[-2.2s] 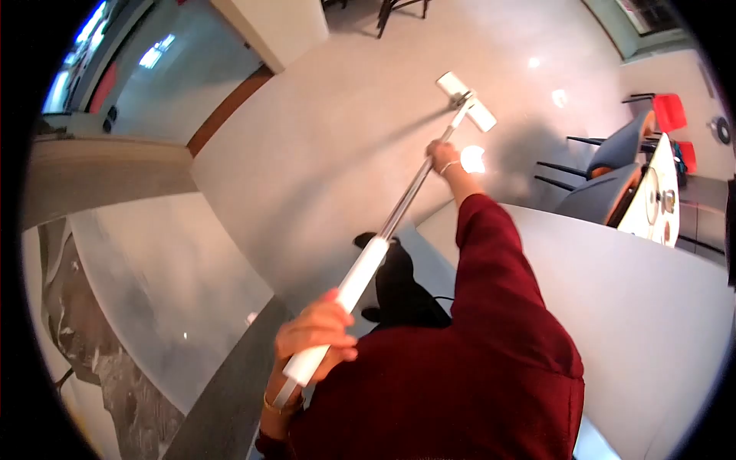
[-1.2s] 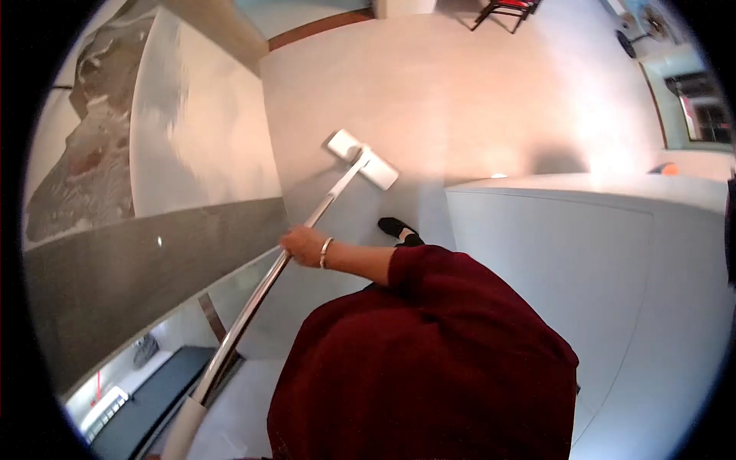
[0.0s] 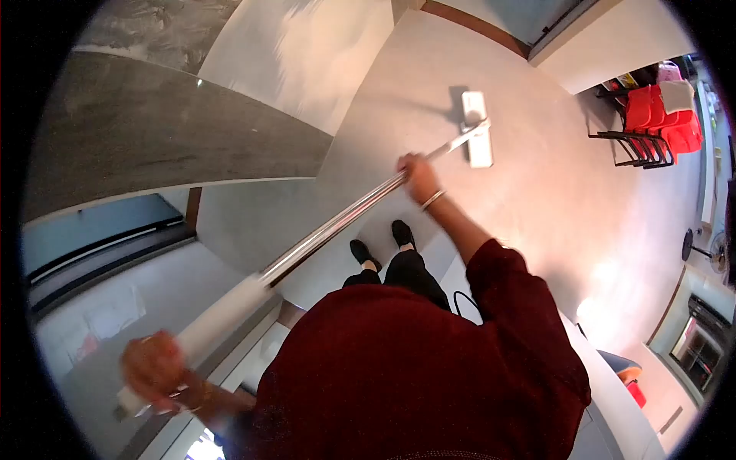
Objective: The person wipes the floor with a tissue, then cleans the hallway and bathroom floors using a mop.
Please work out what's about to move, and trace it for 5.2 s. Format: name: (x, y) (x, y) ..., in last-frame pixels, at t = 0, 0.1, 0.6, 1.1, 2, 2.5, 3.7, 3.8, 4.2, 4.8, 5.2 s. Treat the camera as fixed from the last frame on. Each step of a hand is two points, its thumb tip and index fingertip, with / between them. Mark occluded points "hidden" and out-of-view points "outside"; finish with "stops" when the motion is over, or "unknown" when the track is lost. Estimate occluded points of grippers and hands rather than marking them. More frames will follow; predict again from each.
white flat mop with metal pole: (362, 206) (391, 179) (355, 195) (241, 332) (286, 276) (237, 349) (189, 360) (187, 362) (200, 379) (261, 385) (210, 348)
left hand: (150, 390)/(159, 383) (236, 366)/(227, 345) (279, 335)/(273, 327) (181, 431)/(178, 418) (246, 398)/(240, 390) outside/(166, 451) (141, 425)/(144, 423) (143, 435)/(144, 433) (140, 448)/(134, 441) (196, 442)/(191, 432) (148, 391)/(147, 387)
right hand: (405, 171)/(403, 173) (436, 140)/(432, 140) (401, 151)/(395, 146) (290, 269)/(290, 268) (330, 207)/(329, 200) (271, 303)/(271, 300) (229, 322)/(224, 321) (223, 325)/(219, 324) (228, 344)/(228, 343) (317, 336)/(319, 335) (270, 314)/(267, 313)

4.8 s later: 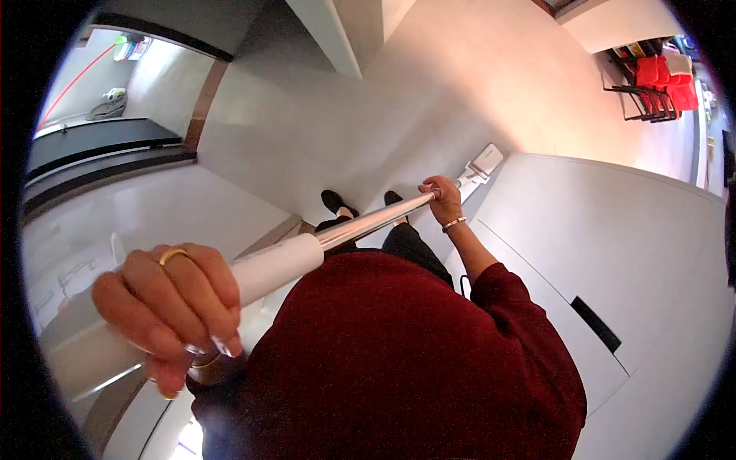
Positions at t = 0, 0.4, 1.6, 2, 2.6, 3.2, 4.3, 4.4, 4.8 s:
white flat mop with metal pole: (385, 216) (247, 190) (181, 156) (162, 154) (83, 159) (115, 69) (123, 63) (134, 60) (129, 100)
left hand: (189, 400)/(171, 344) (81, 261)/(83, 257) unknown
right hand: (424, 187)/(428, 184) (335, 177)/(331, 175) (294, 145)/(291, 138) (260, 146)/(257, 141) (134, 138)/(132, 139) (186, 54)/(188, 49) (174, 43)/(170, 39) (178, 44)/(174, 39) (172, 81)/(171, 83)

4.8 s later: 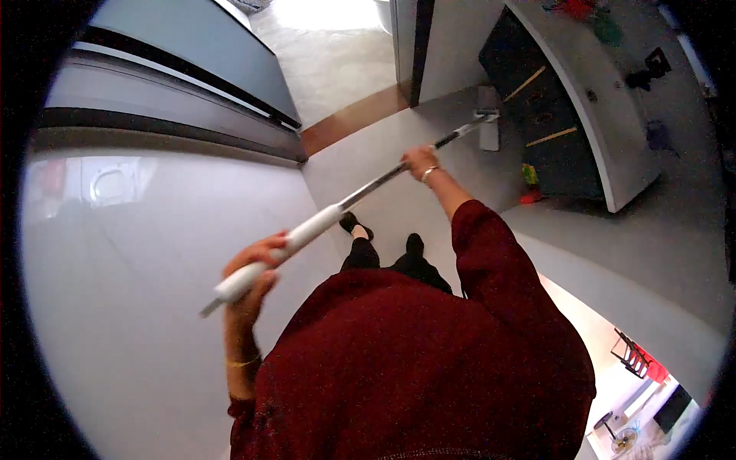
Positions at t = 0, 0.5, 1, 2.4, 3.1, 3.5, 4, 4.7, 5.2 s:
white flat mop with metal pole: (377, 183) (285, 261) (357, 245) (387, 32) outside outside outside (368, 96) (379, 53)
left hand: (277, 275)/(275, 264) outside/(126, 434) (95, 334)/(97, 288) outside outside unknown
right hand: (409, 166)/(404, 163) (321, 220)/(317, 221) (393, 232)/(396, 228) (446, 127)/(441, 129) (388, 52)/(388, 57) outside outside/(339, 3) (410, 171)/(409, 177) (418, 136)/(409, 142)

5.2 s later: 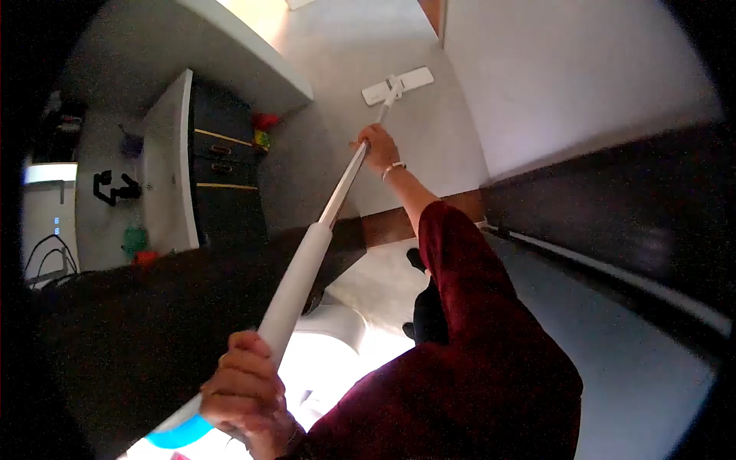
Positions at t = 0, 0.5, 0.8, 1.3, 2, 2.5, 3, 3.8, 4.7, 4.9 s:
white flat mop with metal pole: (347, 179) (348, 410) (363, 326) (354, 110) (367, 116) (350, 326) (341, 438) (316, 356) (322, 335) (329, 388)
left hand: (256, 388)/(254, 402) outside unknown
right hand: (353, 146)/(364, 142) (353, 290)/(370, 292) (357, 228)/(373, 234) (354, 100)/(361, 98) (364, 109)/(371, 106) (350, 239)/(363, 238) (343, 360)/(355, 359) (327, 290)/(332, 284) (316, 272)/(328, 267) (326, 323)/(338, 320)

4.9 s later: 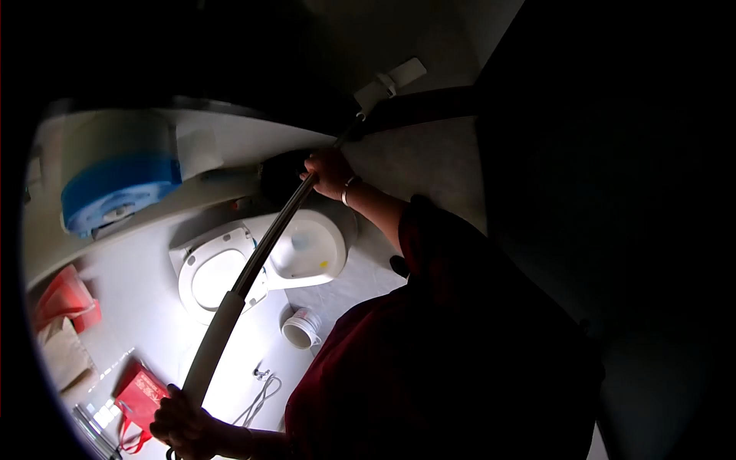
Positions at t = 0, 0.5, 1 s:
white flat mop with metal pole: (277, 228) (302, 366) (293, 395)
left hand: (176, 432)/(180, 437) outside outside
right hand: (303, 176)/(317, 174) (322, 291)/(336, 291) (312, 316)/(320, 314)

